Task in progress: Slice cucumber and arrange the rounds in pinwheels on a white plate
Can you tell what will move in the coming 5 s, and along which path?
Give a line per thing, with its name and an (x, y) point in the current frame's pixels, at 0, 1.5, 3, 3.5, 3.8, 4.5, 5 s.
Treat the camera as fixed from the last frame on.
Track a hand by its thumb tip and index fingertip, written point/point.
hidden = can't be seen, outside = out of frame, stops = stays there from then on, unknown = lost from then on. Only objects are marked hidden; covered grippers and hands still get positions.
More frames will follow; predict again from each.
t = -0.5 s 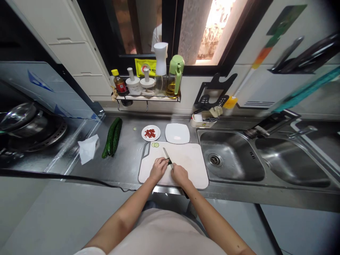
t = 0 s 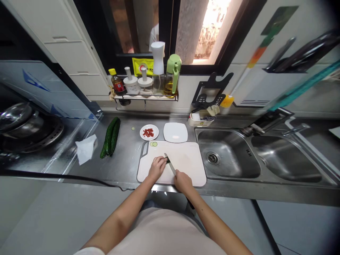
kitchen knife with black handle: (174, 171) (184, 171) (189, 171) (189, 172) (188, 171) (188, 171) (186, 167)
thin cucumber round: hidden (176, 164) (158, 149) (157, 144) stops
left hand: (165, 162)/(168, 159) (158, 155)/(159, 152) (158, 148)/(155, 148) (154, 145)/(155, 142) (155, 147)/(158, 146) (157, 148)/(160, 144) (157, 153)/(159, 151)
right hand: (177, 176)/(176, 175) (189, 175)/(185, 169) (192, 176)/(190, 168) (193, 176)/(191, 169) (193, 175)/(190, 169) (192, 176)/(190, 170) (189, 169)/(187, 168)

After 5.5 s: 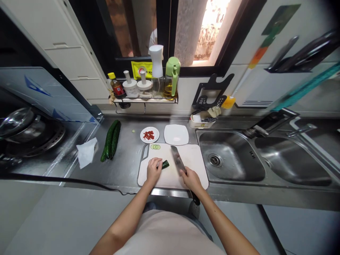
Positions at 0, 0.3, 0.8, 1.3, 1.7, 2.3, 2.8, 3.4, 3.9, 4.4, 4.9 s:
kitchen knife with black handle: (182, 169) (177, 169) (175, 169) (174, 170) (175, 173) (175, 173) (173, 169) (175, 173) stops
right hand: (182, 170)/(182, 171) (179, 171)/(178, 171) (176, 172)/(177, 172) (176, 173)/(176, 173) (179, 179)/(178, 178) (178, 178)/(177, 177) (176, 173)/(175, 172) (178, 178)/(177, 178) (176, 176)/(175, 175) (178, 178)/(176, 177) (178, 179)/(176, 178)

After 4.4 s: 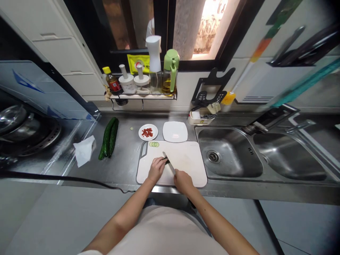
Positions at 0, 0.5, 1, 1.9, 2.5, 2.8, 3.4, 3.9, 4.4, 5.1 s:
kitchen knife with black handle: (173, 170) (174, 171) (173, 170) (173, 171) (171, 168) (170, 165) (173, 172) (174, 173) (172, 168) (176, 177)
right hand: (177, 175)/(175, 174) (177, 176)/(175, 175) (176, 175)/(175, 175) (176, 177)/(174, 175) (175, 173)/(173, 172) (174, 170)/(171, 169) (177, 177)/(175, 177) (178, 179)/(176, 177) (176, 174)/(174, 173) (180, 182)/(177, 181)

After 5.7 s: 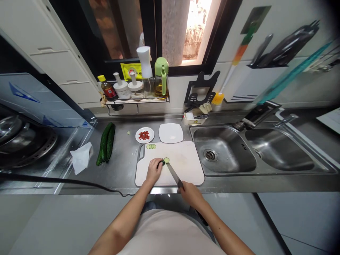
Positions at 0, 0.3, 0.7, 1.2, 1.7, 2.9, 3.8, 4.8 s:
kitchen knife with black handle: (181, 175) (186, 174) (185, 170) (184, 169) stops
thin cucumber round: (166, 160) (166, 160) (168, 160) (168, 159) (167, 152) (156, 146) stops
left hand: (161, 163)/(163, 160) (162, 159)/(163, 156) (168, 159)/(167, 157) (167, 159)/(167, 157) (167, 152)/(166, 153) (156, 148)/(157, 147) (157, 152)/(159, 151) (161, 164)/(161, 159)

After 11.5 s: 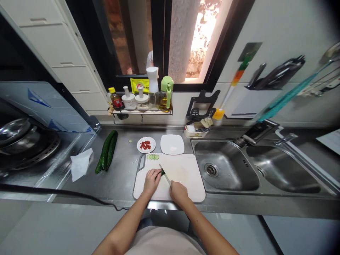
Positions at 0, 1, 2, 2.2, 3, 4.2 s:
kitchen knife with black handle: (169, 181) (169, 182) (176, 188) (177, 185) (182, 182) (185, 183)
thin cucumber round: hidden hidden hidden (168, 174) (169, 174) (157, 158)
left hand: (160, 174)/(162, 170) (160, 174)/(162, 170) (159, 173)/(160, 168) (157, 172)/(158, 167) (168, 172)/(169, 170) (157, 157)/(157, 155)
right hand: (173, 186)/(171, 186) (173, 187)/(171, 187) (179, 192)/(178, 191) (182, 191)/(179, 188) (187, 187)/(183, 177) (188, 187)/(188, 186)

